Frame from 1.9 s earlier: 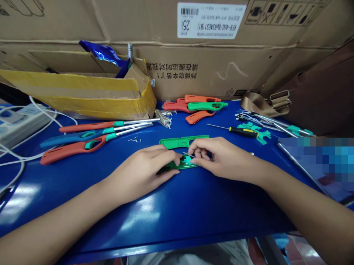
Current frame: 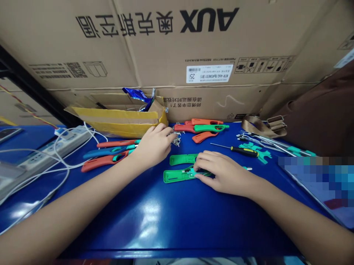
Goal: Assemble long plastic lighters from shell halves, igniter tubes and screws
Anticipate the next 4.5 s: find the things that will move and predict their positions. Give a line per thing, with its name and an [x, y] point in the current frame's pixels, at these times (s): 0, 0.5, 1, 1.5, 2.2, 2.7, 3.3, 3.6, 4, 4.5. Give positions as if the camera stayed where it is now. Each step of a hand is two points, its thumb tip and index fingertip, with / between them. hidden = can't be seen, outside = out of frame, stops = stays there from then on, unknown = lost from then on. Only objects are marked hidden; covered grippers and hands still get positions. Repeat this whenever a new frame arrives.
small clear lighter gas tank: [177, 138] [179, 136] [189, 142] [168, 156] [176, 167] [176, 167] [178, 169] [178, 170] [179, 171] [180, 172]
left hand: [170, 143]/[176, 138] [175, 139]/[174, 144] [190, 141]/[191, 133] [176, 143]/[182, 144] [186, 159]/[191, 166] [186, 166]/[190, 167] [188, 167]/[192, 170] [191, 173]/[193, 171] [191, 173]/[195, 171] [191, 174]/[197, 172]

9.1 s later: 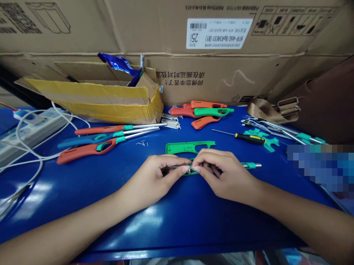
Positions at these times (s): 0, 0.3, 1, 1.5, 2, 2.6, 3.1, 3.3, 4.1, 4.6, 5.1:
left hand: [192, 168]/[199, 166] [190, 165]/[193, 156] [191, 166]/[192, 162] [193, 170]/[196, 165] [192, 168]/[194, 162] [193, 167]/[194, 162] [193, 167]/[194, 162] [192, 165]/[192, 160] [192, 165]/[191, 159] [188, 168]/[189, 165] [181, 168]/[184, 164]
right hand: [197, 167]/[195, 173] [196, 165]/[194, 170] [196, 164]/[194, 170] [199, 163]/[195, 170] [198, 161]/[195, 166] [195, 163]/[193, 169] [194, 160]/[192, 167] [194, 161]/[192, 167] [196, 167]/[193, 163] [196, 172]/[189, 164] [199, 171]/[192, 162]

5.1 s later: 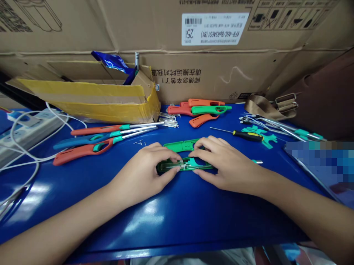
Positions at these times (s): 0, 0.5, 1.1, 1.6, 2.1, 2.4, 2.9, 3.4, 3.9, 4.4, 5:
green lighter shell half with igniter tube: [190, 165] [189, 165] [189, 165] [188, 165] [190, 165] [190, 165] [191, 166] [192, 167] [194, 169] [196, 168] [197, 169]
small clear lighter gas tank: [172, 166] [171, 165] [171, 166] [170, 166] [173, 167] [174, 167] [175, 166] [177, 168] [178, 171] [181, 170] [182, 170]
left hand: [178, 166]/[182, 163] [174, 167]/[180, 165] [175, 168]/[181, 167] [174, 168]/[181, 165] [166, 170]/[174, 169] [169, 170]/[176, 167] [171, 170]/[179, 168] [171, 172]/[181, 171] [173, 176]/[183, 173] [175, 175]/[185, 165] [177, 176]/[185, 167]
right hand: [197, 169]/[190, 161] [197, 169]/[191, 161] [197, 163]/[191, 160] [196, 166]/[189, 160] [196, 166]/[193, 166] [192, 163]/[193, 164] [192, 163]/[195, 165] [193, 168]/[186, 164] [189, 173]/[183, 171] [189, 175]/[184, 172] [189, 176]/[186, 174]

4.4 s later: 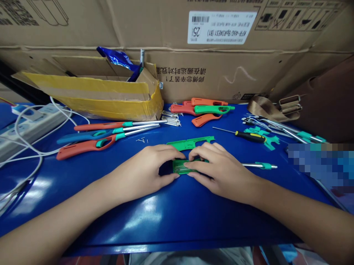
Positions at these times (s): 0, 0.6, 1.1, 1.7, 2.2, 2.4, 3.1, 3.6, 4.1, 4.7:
green lighter shell half with igniter tube: [199, 167] [200, 168] [199, 167] [200, 166] [201, 165] [200, 165] [197, 166] [193, 162] [189, 159] [187, 159]
small clear lighter gas tank: [184, 168] [185, 168] [185, 168] [188, 167] [189, 166] [189, 166] [187, 168] [179, 164] [176, 161] [172, 161]
left hand: [178, 173]/[188, 163] [179, 174]/[188, 165] [179, 173]/[188, 164] [181, 175]/[190, 162] [187, 171]/[194, 166] [187, 173]/[193, 169] [186, 173]/[192, 171] [176, 167]/[181, 165] [177, 165]/[183, 160] [172, 165]/[181, 157]
right hand: [191, 174]/[186, 170] [191, 174]/[188, 172] [192, 170]/[187, 170] [192, 175]/[184, 166] [208, 158]/[204, 159] [206, 162]/[202, 164] [206, 165]/[202, 170] [200, 172]/[194, 168] [218, 159]/[216, 157] [221, 160]/[226, 169]

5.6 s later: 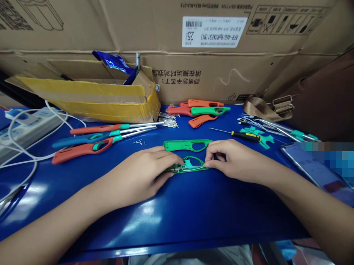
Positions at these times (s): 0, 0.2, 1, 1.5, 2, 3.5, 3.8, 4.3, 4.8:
left hand: [173, 170]/[184, 168] [175, 172]/[187, 170] [175, 171]/[188, 169] [175, 173]/[182, 172] [176, 171]/[184, 171] [181, 172]/[189, 171] [181, 173]/[188, 171] [181, 173]/[190, 170] [174, 170]/[178, 167]
right hand: [206, 162]/[209, 168] [206, 162]/[205, 165] [197, 166]/[198, 168] [199, 164]/[198, 167] [201, 163]/[197, 166] [205, 172]/[206, 183] [205, 172]/[205, 182] [205, 174]/[206, 183] [206, 172]/[202, 180]

